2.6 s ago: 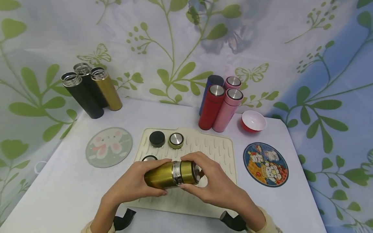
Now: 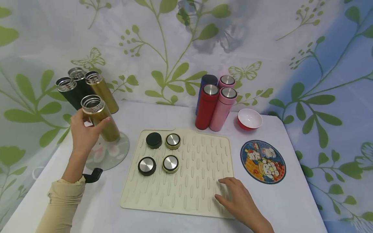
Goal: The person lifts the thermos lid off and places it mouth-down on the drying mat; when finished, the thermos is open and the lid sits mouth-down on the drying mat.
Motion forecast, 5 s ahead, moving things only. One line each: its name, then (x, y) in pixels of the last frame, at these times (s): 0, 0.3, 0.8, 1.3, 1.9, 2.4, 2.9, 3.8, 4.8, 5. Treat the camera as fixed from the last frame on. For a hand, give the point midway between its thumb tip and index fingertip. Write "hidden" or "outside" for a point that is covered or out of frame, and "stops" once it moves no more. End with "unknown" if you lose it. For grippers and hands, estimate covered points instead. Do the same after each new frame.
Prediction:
gold thermos body: (103, 120) (101, 114) (97, 106) stops
left hand: (103, 114) (101, 108) (96, 102) (93, 100) (97, 114) (123, 116) (157, 116) (198, 109) (209, 105) (209, 105)

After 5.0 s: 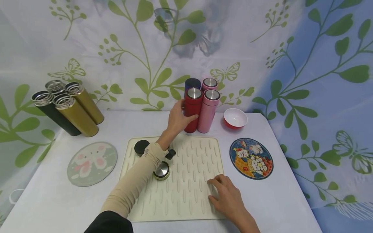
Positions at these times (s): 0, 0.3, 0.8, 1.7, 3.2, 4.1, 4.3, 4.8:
red thermos body: (192, 113) (191, 114) (188, 116) (162, 127) (142, 174) (145, 170) (144, 168) (147, 170)
red thermos lid: (194, 95) (193, 98) (188, 102) (161, 96) (176, 169) (180, 168) (180, 169) (182, 172)
left hand: (195, 107) (194, 109) (192, 111) (165, 117) (161, 174) (165, 170) (164, 170) (167, 172)
right hand: (210, 191) (210, 191) (211, 191) (211, 192) (179, 167) (177, 167) (177, 170) (177, 176)

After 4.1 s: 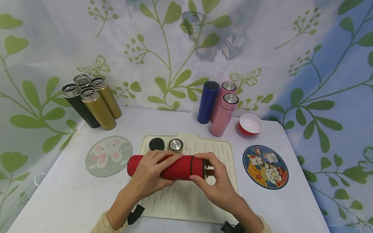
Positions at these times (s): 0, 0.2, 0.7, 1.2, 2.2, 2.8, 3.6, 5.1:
red thermos body: (162, 167) (161, 165) (164, 167) (165, 173) (165, 167) (163, 170) (163, 169) (154, 168)
red thermos lid: (198, 168) (199, 169) (202, 172) (199, 179) (204, 170) (200, 172) (200, 173) (204, 163)
left hand: (182, 169) (181, 168) (184, 171) (184, 177) (185, 170) (183, 173) (183, 172) (167, 168)
right hand: (195, 167) (195, 170) (196, 176) (194, 188) (201, 166) (199, 175) (195, 172) (201, 168)

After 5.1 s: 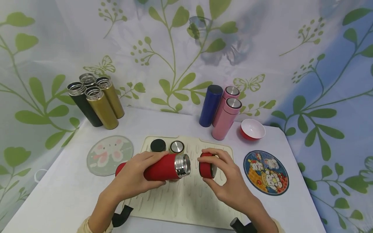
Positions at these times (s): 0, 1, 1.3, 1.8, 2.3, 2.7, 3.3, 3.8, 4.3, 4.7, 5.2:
red thermos body: (156, 168) (132, 152) (130, 150) (123, 132) (126, 109) (127, 103) (124, 101) stops
red thermos lid: (207, 166) (196, 151) stops
left hand: (170, 169) (138, 154) (136, 152) (127, 124) (125, 102) (125, 96) (121, 93) (120, 93) (120, 99) (131, 103) (165, 105)
right hand: (203, 170) (196, 151) (198, 151) (219, 179) (225, 208) (223, 206) stops

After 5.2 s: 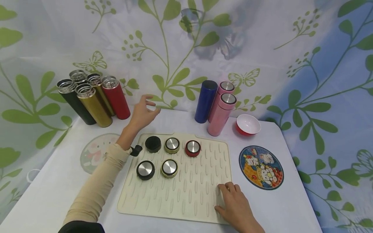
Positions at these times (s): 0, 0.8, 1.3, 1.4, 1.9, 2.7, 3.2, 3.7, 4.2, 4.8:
blue thermos body: (205, 105) (205, 105) (205, 104) (205, 104) (200, 105) (172, 108) (163, 117) (165, 128) (161, 149) (158, 162)
blue thermos lid: (209, 87) (209, 87) (209, 87) (209, 87) (204, 90) (178, 90) (175, 100) (185, 120) (197, 150) (197, 165)
left hand: (158, 102) (200, 97) (208, 96) (209, 96) (204, 97) (177, 100) (170, 110) (174, 128) (183, 152) (183, 167)
right hand: (219, 199) (219, 199) (219, 199) (219, 199) (220, 200) (219, 200) (219, 200) (219, 177) (207, 160) (192, 162)

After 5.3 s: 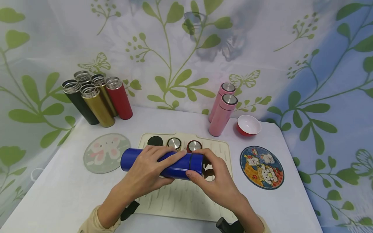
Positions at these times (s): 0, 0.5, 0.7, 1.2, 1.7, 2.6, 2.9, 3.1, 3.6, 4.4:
blue thermos body: (157, 162) (155, 162) (154, 162) (156, 161) (156, 164) (160, 165) (162, 168) (162, 170) (159, 166) (158, 168)
blue thermos lid: (196, 166) (195, 167) (195, 168) (198, 172) (198, 175) (200, 168) (199, 172) (196, 173) (199, 172) (196, 174)
left hand: (183, 168) (182, 168) (181, 170) (184, 173) (184, 173) (187, 169) (186, 172) (186, 176) (187, 173) (184, 174)
right hand: (191, 163) (190, 165) (190, 166) (192, 170) (192, 172) (194, 163) (191, 165) (189, 171) (193, 170) (191, 173)

